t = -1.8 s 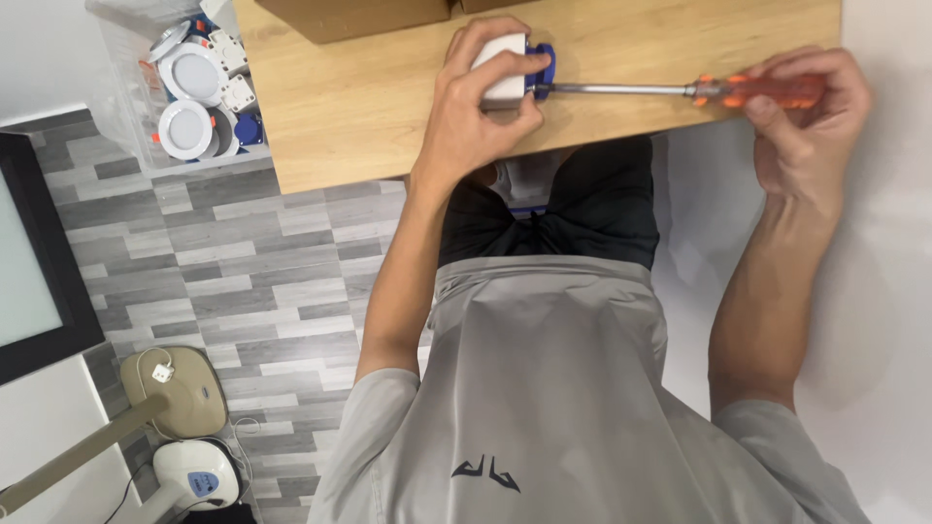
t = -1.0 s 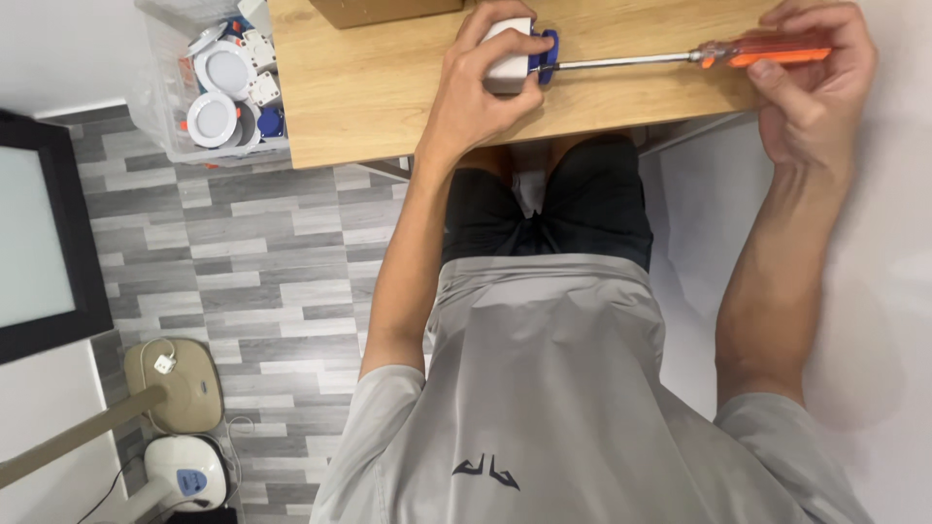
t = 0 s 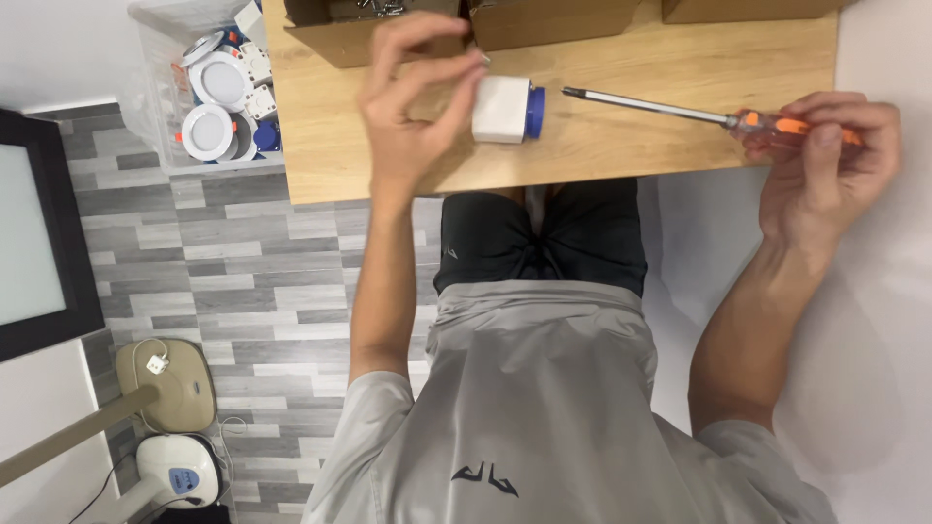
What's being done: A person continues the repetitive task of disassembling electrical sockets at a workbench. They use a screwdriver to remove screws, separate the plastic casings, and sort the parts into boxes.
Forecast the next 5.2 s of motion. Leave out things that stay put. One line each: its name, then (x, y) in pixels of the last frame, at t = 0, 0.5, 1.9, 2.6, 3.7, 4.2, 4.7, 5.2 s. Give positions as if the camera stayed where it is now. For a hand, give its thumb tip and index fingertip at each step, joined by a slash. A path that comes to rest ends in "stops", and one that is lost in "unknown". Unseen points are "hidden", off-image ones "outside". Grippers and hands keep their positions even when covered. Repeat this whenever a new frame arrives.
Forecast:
orange-handled screwdriver: (721, 119) (743, 122) (694, 181) (683, 183) (671, 185) stops
white socket base casing: (501, 109) (501, 109) (509, 136) stops
blue socket cover with black insert: (536, 112) (536, 112) (539, 133) stops
left hand: (480, 70)/(477, 64) (483, 63)/(473, 57) (539, 164)/(518, 149) (528, 162)/(542, 147) stops
right hand: (826, 121)/(820, 124) (818, 155)/(834, 145) (778, 187)/(784, 183) (767, 186)/(772, 181) (726, 194)/(736, 180) (743, 173)/(719, 175) (716, 202)/(747, 181) (716, 197)/(722, 185)

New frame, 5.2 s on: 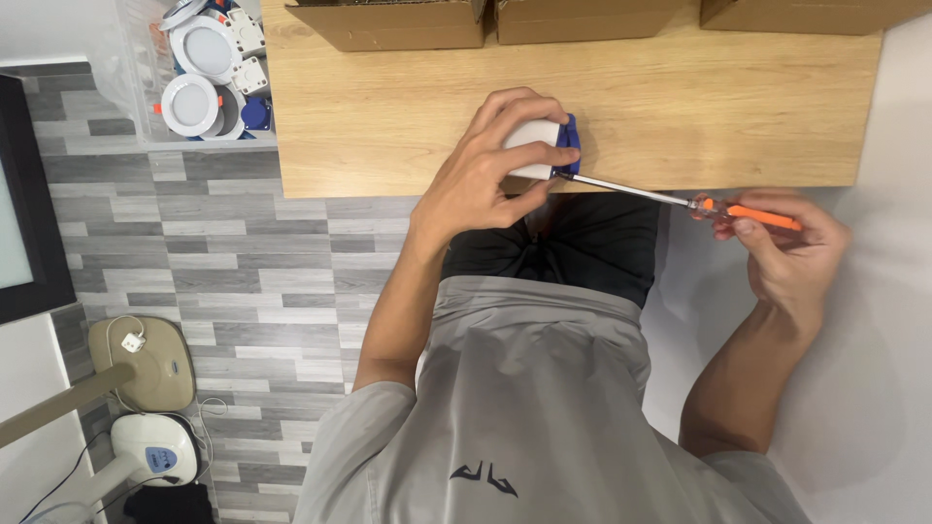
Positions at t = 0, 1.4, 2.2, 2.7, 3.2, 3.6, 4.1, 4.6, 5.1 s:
right hand: (739, 218)/(747, 205) (742, 216)/(770, 193) (736, 224)/(750, 215) (741, 209)/(735, 207) (735, 235)/(760, 214) (745, 216)/(749, 210) (760, 199)/(737, 212) (741, 231)/(763, 222) (739, 218)/(750, 210)

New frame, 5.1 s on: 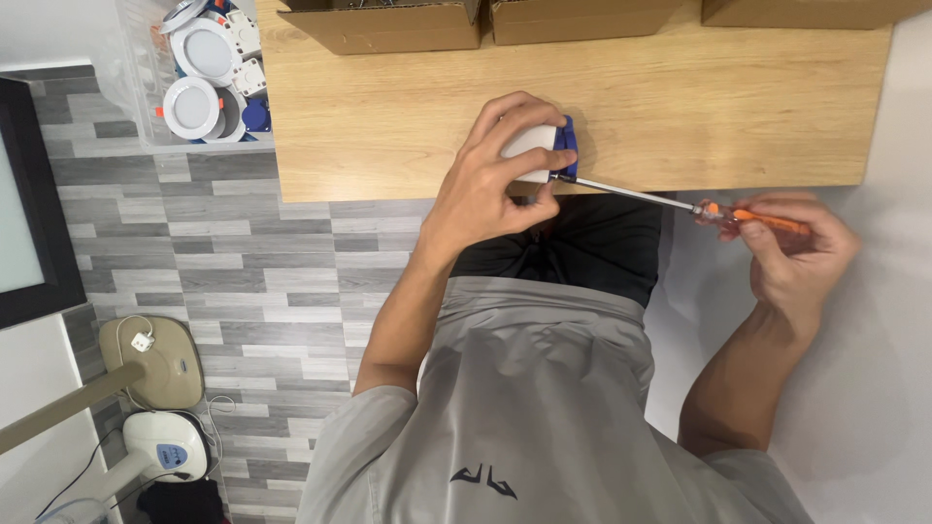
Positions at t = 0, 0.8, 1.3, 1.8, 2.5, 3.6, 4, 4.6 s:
orange-handled screwdriver: (692, 208) (709, 214) (748, 199) (750, 162) (690, 111) stops
white socket base casing: (530, 151) (530, 154) (533, 162) (533, 162) (544, 154) (586, 146) (570, 161) (570, 161)
blue socket cover with black insert: (565, 148) (565, 149) (565, 157) (565, 157) (566, 161) (565, 183) (580, 232) (575, 253)
left hand: (540, 177)/(570, 163) (561, 175)/(570, 164) (550, 144)/(533, 148) (480, 7)/(427, 10) (572, 190)/(582, 126) (596, 236)/(580, 160) (594, 286)/(598, 215) (585, 301)/(582, 231)
right hand: (742, 218)/(754, 209) (775, 237)/(781, 223) (812, 222)/(827, 222) (800, 193)/(831, 184) (729, 135)/(752, 127) (589, 197)/(608, 172) (619, 197)/(617, 182) (619, 218)/(616, 228)

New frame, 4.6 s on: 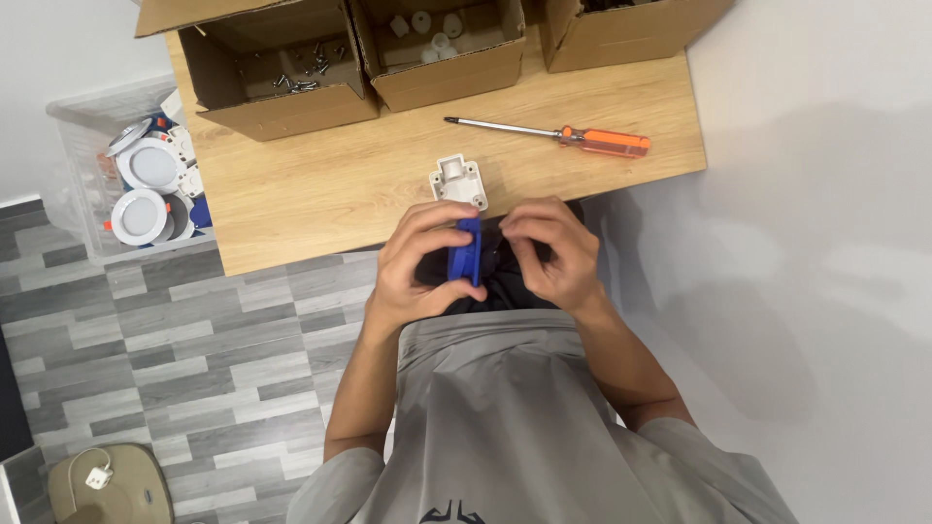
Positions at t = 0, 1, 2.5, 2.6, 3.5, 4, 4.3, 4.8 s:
orange-handled screwdriver: (550, 134) (550, 134) (528, 252) (530, 249) (543, 200) (538, 243) (530, 225) (516, 218)
blue socket cover with black insert: (466, 253) (320, 271) (438, 163) (454, 161) (500, 175) (502, 188) (485, 186) (474, 190)
left hand: (485, 292)/(471, 236) (282, 309)/(303, 247) (392, 130)/(457, 124) (408, 123)/(473, 123) (477, 135)/(526, 147) (486, 145)/(529, 166) (453, 141)/(509, 154) (431, 146)/(502, 160)
right hand: (506, 223)/(503, 230) (704, 5)/(697, 3) (531, 271)/(533, 230) (532, 266)/(533, 227) (563, 228)/(552, 202) (544, 253)/(540, 215) (539, 247)/(533, 211) (538, 244)/(524, 222)

